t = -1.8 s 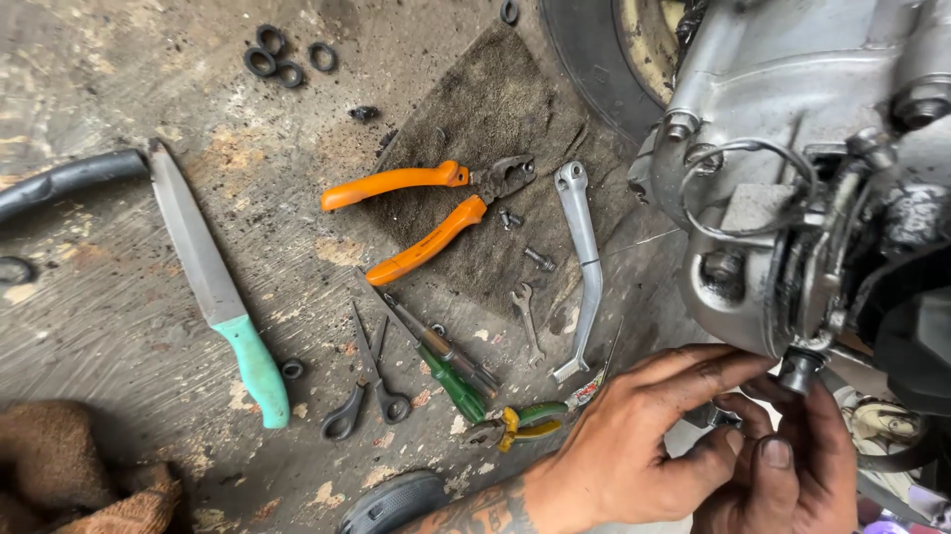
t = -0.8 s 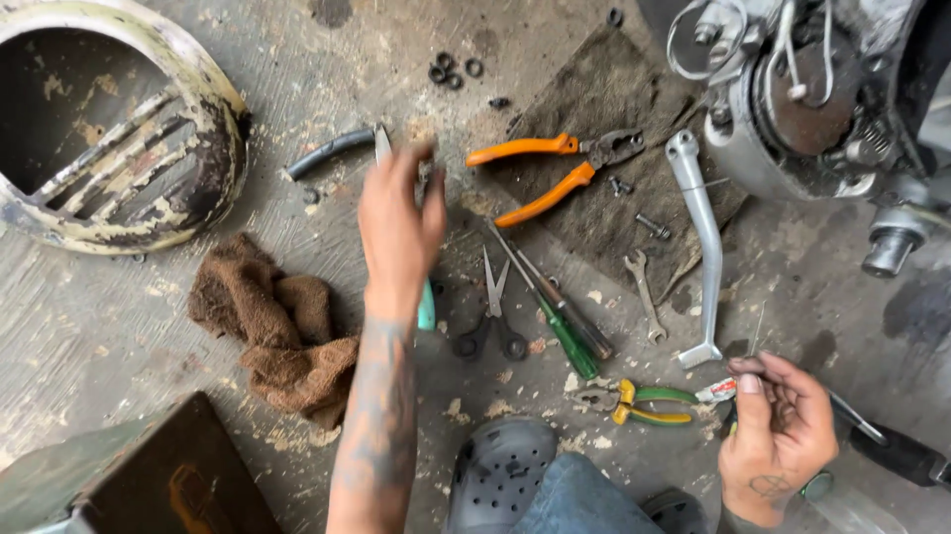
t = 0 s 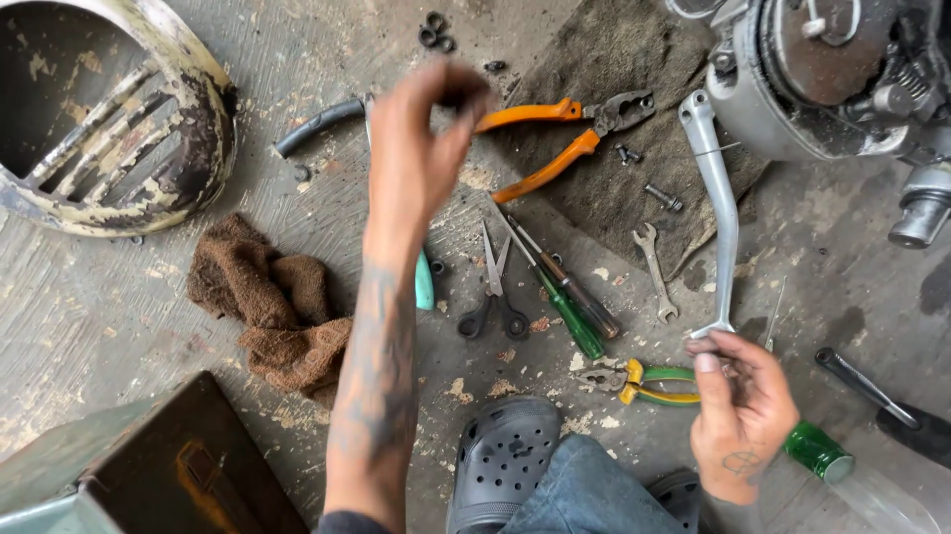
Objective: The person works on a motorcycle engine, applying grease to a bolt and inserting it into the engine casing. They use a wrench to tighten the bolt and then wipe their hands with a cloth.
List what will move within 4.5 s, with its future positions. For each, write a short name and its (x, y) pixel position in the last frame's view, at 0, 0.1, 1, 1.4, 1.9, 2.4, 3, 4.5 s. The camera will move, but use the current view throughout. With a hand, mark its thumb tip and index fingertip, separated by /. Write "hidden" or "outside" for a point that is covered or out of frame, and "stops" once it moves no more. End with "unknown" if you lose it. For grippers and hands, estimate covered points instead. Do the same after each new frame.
black rubber ring: hidden hidden (863, 256) (928, 217) (935, 208) (942, 225) (936, 229) outside
left hand: (495, 100)/(488, 90) (546, 207)/(542, 186) (781, 274)/(785, 252) (827, 250)/(820, 224) (827, 248)/(846, 212) (813, 262)/(857, 238) (797, 269)/(839, 251) (858, 253)/(881, 231)
right hand: (703, 364)/(719, 337) (680, 352)/(692, 323) (799, 297)/(815, 286) (855, 265)/(876, 266) (864, 256)/(887, 254) (873, 265)/(905, 271) (853, 257)/(883, 274) (868, 271)/(889, 270)

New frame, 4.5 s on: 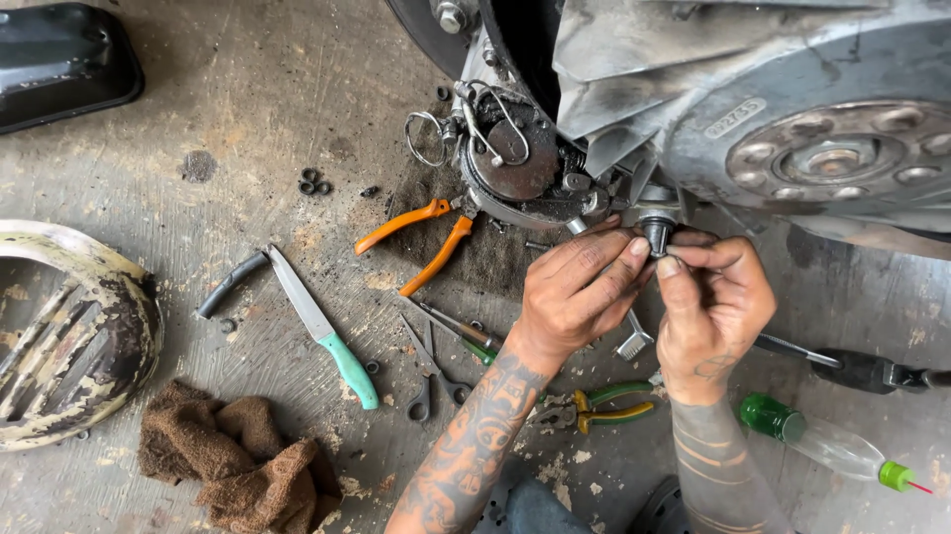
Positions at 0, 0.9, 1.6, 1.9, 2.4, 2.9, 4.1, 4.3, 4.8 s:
black rubber ring: (657, 254) (647, 250) (623, 240) (626, 241) (624, 241) (644, 259) (611, 243) (620, 243) (619, 231)
left hand: (646, 265)/(644, 247) (624, 269)/(626, 235) (589, 262)/(582, 240) (586, 264)/(580, 240) (565, 262)/(562, 248) (579, 283)/(571, 254) (565, 267)/(557, 238) (570, 267)/(562, 240) (572, 256)/(571, 232)
right hand: (670, 271)/(687, 265) (666, 264)/(684, 237) (661, 249)/(685, 255) (666, 259)/(686, 251) (681, 264)/(692, 252) (713, 288)/(726, 284) (641, 271)/(649, 235) (650, 259)/(673, 237) (652, 249)/(664, 236)

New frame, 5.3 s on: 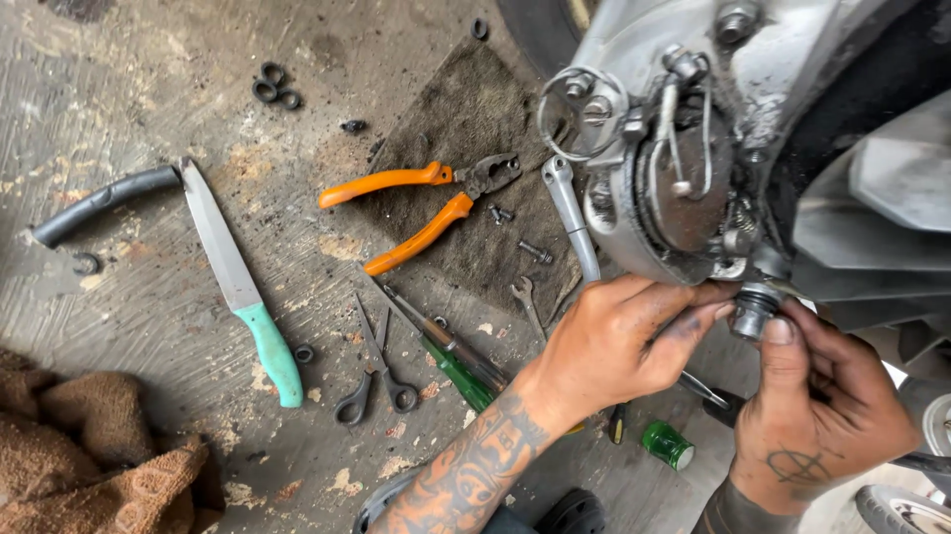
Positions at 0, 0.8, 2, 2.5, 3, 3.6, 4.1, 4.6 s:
black rubber ring: (755, 304) (733, 284) (704, 272) (729, 264) (753, 252) (757, 269) (761, 283) (754, 266)
left hand: (707, 318)/(719, 295) (742, 305)/(747, 290) (712, 287)/(713, 275) (742, 286)/(740, 266) (688, 254)/(684, 239) (666, 259)/(665, 236) (669, 269)/(681, 248) (681, 290)/(715, 238)
right hand: (777, 328)/(796, 320) (768, 309)/(780, 303) (780, 299)/(787, 301) (769, 300)/(788, 289) (790, 292)/(805, 270) (811, 316)/(844, 306) (757, 344)/(791, 309) (724, 329)/(769, 291)

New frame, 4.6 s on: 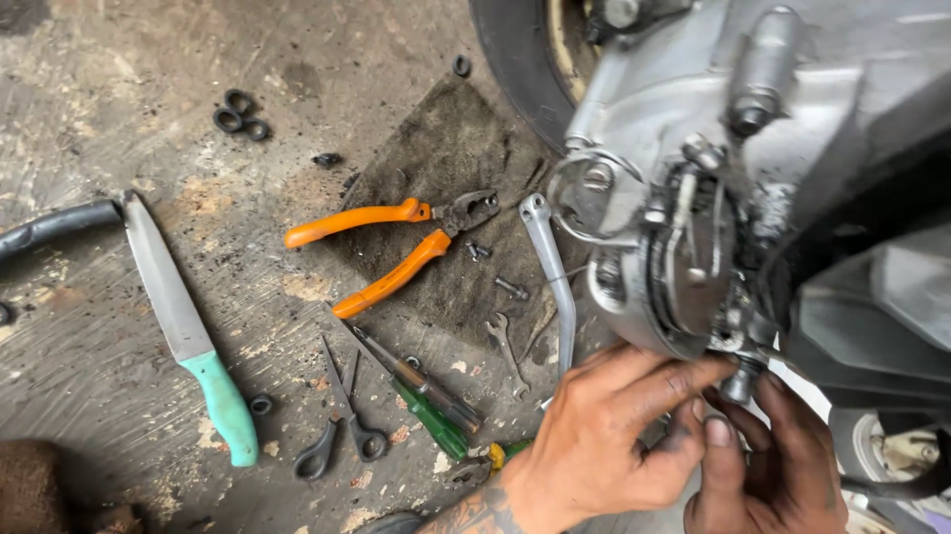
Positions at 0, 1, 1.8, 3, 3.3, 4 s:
left hand: (686, 420)/(723, 368) (775, 391)/(785, 370) (743, 403)/(752, 375) (730, 444)/(751, 390) (706, 429)/(745, 382) (745, 417)/(710, 364)
right hand: (719, 431)/(766, 394) (771, 377)/(784, 382) (765, 401)/(779, 396) (749, 453)/(773, 415) (746, 470)/(777, 432) (715, 451)/(726, 416)

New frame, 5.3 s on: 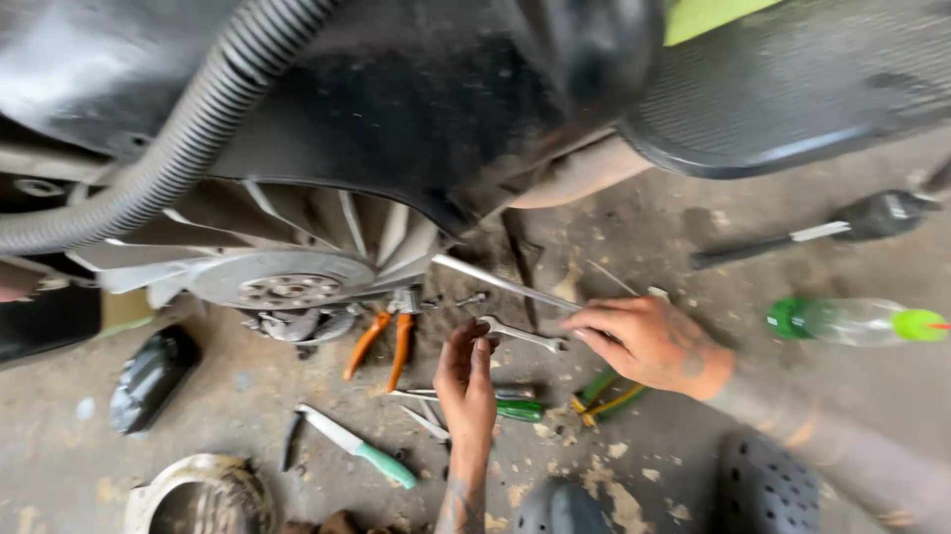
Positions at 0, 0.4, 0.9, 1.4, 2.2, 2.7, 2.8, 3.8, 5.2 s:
crumpled grease tube: hidden (637, 309) (637, 309) (637, 309) (640, 327) (632, 502) (623, 518) (554, 392) (445, 376)
thin screwdriver with black and yellow handle: (386, 443) (386, 443) (386, 443) (728, 370) (702, 384) (685, 393) stops
left hand: (482, 345)/(481, 326) (530, 352)/(532, 327) (453, 484)/(449, 447) (644, 373)/(624, 347) (651, 351)/(641, 321) (587, 505)/(574, 480) (569, 533)/(559, 512) (494, 375)/(487, 355) (316, 495)/(357, 405)
right hand: (584, 336)/(568, 330) (943, 476)/(892, 435) (700, 361)/(701, 338) (713, 398)/(718, 373) (637, 346)/(646, 321) (600, 497)/(568, 494) (585, 516)/(561, 521) (516, 385)/(500, 372) (441, 401)/(430, 382)

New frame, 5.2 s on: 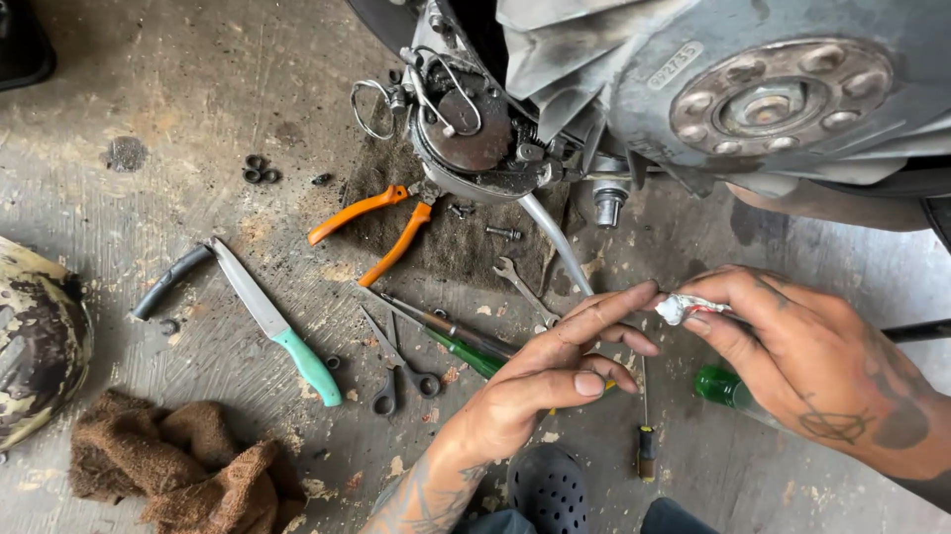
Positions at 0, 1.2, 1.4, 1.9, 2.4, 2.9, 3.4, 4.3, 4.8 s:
crumpled grease tube: (692, 307) (685, 311) (684, 311) (683, 309) (753, 306) (741, 339) stops
left hand: (592, 388)/(650, 297) (599, 412)/(656, 315) (598, 405)/(656, 314) (592, 392)/(655, 311) (579, 359)/(625, 269) (583, 312)/(592, 202) (596, 309)/(603, 194) (580, 310)/(587, 194) (537, 267)/(598, 214)
right hand: (705, 332)/(688, 307) (694, 328)/(680, 315) (701, 328)/(688, 316) (712, 316)/(698, 297) (736, 319)/(720, 300) (732, 345)/(710, 344) (724, 344)/(703, 344) stops

